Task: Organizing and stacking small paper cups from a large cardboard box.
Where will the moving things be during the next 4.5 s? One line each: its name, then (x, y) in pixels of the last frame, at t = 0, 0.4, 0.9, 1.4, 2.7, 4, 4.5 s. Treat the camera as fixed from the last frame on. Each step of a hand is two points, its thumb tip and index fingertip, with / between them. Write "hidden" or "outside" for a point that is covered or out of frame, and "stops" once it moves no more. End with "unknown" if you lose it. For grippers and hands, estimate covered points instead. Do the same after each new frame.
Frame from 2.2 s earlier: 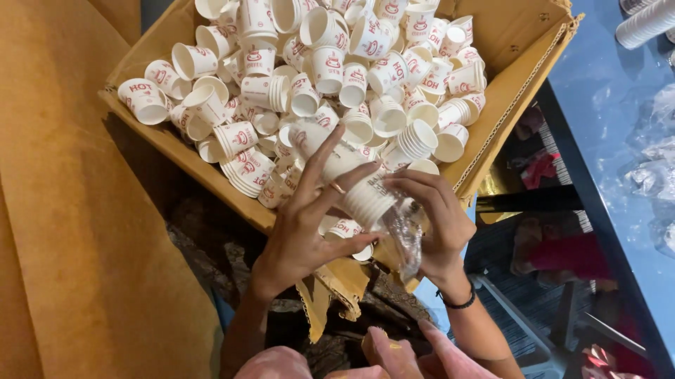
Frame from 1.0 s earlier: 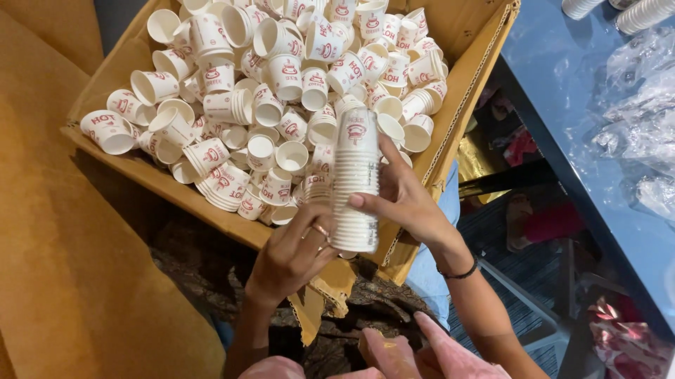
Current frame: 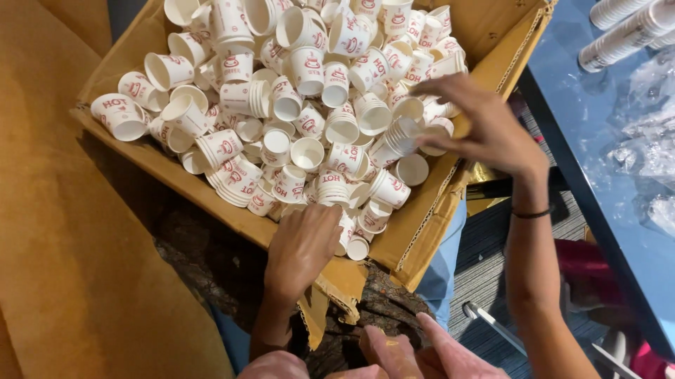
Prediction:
stack of nested white paper cups: (398, 141) (385, 155) (312, 215) (284, 215) (272, 220) (277, 253) (282, 213)
left hand: (332, 222)/(328, 221) (333, 193)/(313, 191) (356, 216)/(328, 155) (343, 208)/(327, 165) (324, 196)/(308, 164) (347, 235)/(318, 162) (322, 195)/(297, 160)
right hand: (424, 133)/(425, 85) (403, 182)/(382, 128) (365, 221)/(359, 167) (379, 203)/(392, 160) (353, 219)/(359, 185) (364, 170)/(358, 164) (326, 172)/(334, 158)

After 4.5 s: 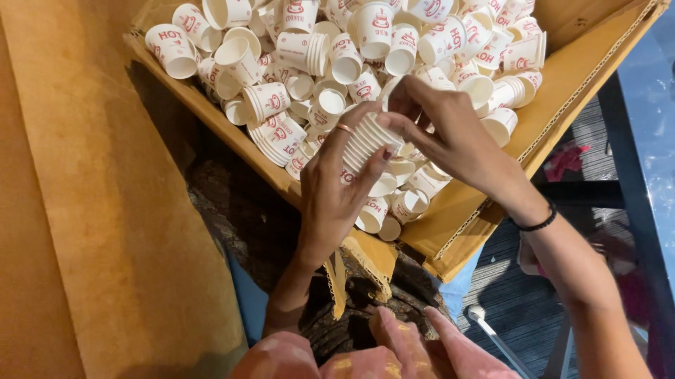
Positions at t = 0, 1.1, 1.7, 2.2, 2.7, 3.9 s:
stack of nested white paper cups: (364, 149) (386, 169) (385, 170) (396, 176) (395, 166) (387, 155)
left hand: (386, 149)/(367, 106) (413, 180)/(392, 113) (415, 183)/(392, 122) (416, 193)/(411, 122) (404, 171)/(407, 118) (399, 163)/(386, 100)
right hand: (386, 129)/(396, 116) (447, 132)/(444, 115) (444, 137)/(436, 122) (429, 157)/(421, 147) (430, 142)/(424, 112) (438, 136)/(428, 130)

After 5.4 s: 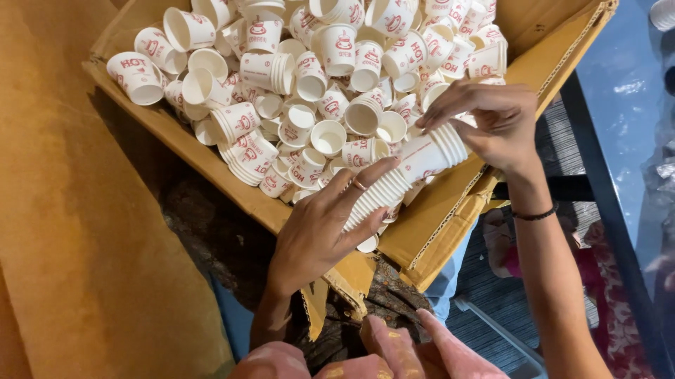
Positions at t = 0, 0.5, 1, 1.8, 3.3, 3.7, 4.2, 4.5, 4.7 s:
stack of nested white paper cups: (380, 194) (386, 194) (376, 183) (377, 174) (376, 186) (380, 190) (353, 183) (344, 185) (343, 185)
left hand: (388, 212)/(391, 153) (396, 223)/(407, 148) (389, 201)/(387, 129) (379, 203)/(377, 130) (389, 215)/(384, 131) (388, 209)/(393, 146) (406, 171)/(395, 169) (394, 161)/(386, 171) (390, 163)/(373, 178)
right hand: (456, 126)/(437, 124) (410, 159)/(400, 131) (432, 112)/(419, 93) (418, 146)/(400, 99) (486, 125)/(481, 80) (454, 188)/(436, 133) (416, 192)/(411, 137) (433, 169)/(436, 104) (411, 179)/(419, 97)

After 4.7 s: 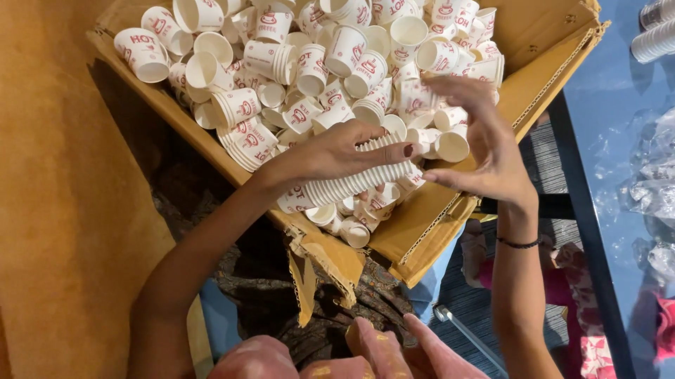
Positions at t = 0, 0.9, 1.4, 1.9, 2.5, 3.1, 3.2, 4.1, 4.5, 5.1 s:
stack of nested white paper cups: (348, 177) (355, 181) (357, 184) (358, 182) (360, 185) (356, 188) (358, 185) (354, 183) (350, 179) (349, 178)
left hand: (400, 158)/(377, 173) (398, 192)/(393, 162) (399, 194)/(380, 184) (396, 198)/(386, 183) (395, 206)/(391, 170) (379, 209)/(382, 174) (362, 210)/(367, 173) (360, 208)/(362, 162) (360, 202)/(355, 169) (361, 201)/(358, 164)
right hand: (424, 174)/(439, 93) (408, 198)/(402, 151) (405, 206)/(394, 149) (401, 207)/(393, 148) (393, 209)/(384, 154) (387, 212)/(377, 162) (388, 213)/(378, 163) (374, 214)/(365, 164) (378, 210)/(369, 155) (376, 207)/(369, 156)

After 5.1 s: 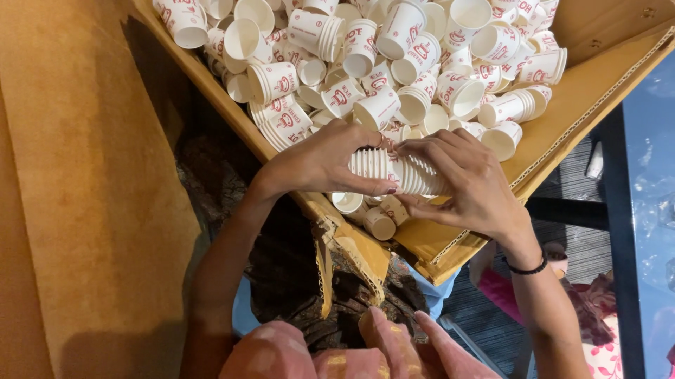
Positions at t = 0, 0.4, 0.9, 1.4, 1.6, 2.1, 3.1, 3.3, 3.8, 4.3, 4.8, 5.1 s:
stack of nested white paper cups: (380, 169) (381, 172) (382, 173) (381, 175) (381, 175) (379, 174) (385, 184) (394, 186) (463, 136) (452, 165) (450, 176) (456, 175)
left hand: (391, 195)/(389, 156) (390, 196)/(387, 160) (387, 198)/(388, 153) (387, 199)/(386, 157) (387, 201)/(387, 161) (384, 201)/(391, 157) (386, 213)/(398, 134) (389, 201)/(402, 127) (438, 206)/(444, 71) (449, 256)/(445, 115) (430, 257)/(446, 122) (432, 261)/(453, 124)
right hand: (405, 203)/(405, 150) (393, 204)/(386, 151) (397, 211)/(400, 147) (385, 205)/(377, 151) (389, 208)/(384, 152) (385, 214)/(386, 147) (389, 231)/(374, 173) (395, 225)/(380, 161) (481, 113)/(470, 95) (496, 172)/(489, 131) outside outside

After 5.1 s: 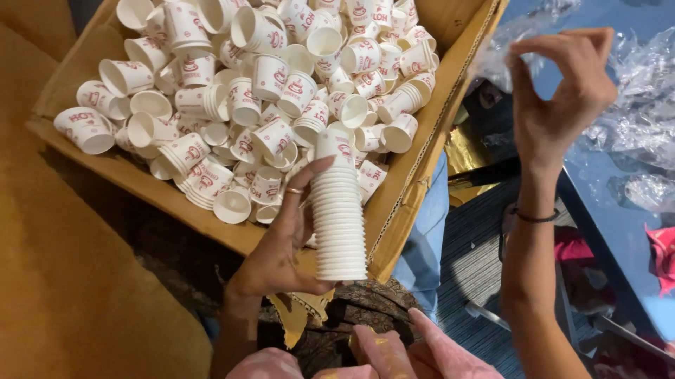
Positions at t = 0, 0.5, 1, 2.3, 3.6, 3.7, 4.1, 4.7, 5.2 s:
stack of nested white paper cups: (339, 206) (351, 250) (350, 247) (319, 204) (334, 197) (334, 197) (338, 188) (313, 136) (311, 153)
clear plastic sleeve: (519, 38) (241, 52) (236, 127) (237, 110) (267, 123) (267, 124) (278, 158) (291, 157) (282, 190)
left hand: (341, 294)/(324, 160) (343, 330)/(343, 207) (351, 327)/(346, 205) (356, 288)/(271, 160) (298, 174)/(296, 160) (299, 176)/(296, 163) (309, 188)/(306, 182) (340, 226)/(341, 214) (320, 227)/(322, 217)
right hand: (518, 55)/(519, 45) (344, 31)/(368, 15) (341, 129)/(324, 111) (364, 286)/(348, 189) (341, 244)/(343, 160) (344, 244)/(342, 159) (350, 218)/(354, 165) (364, 171)/(370, 152) (356, 178)/(346, 155)

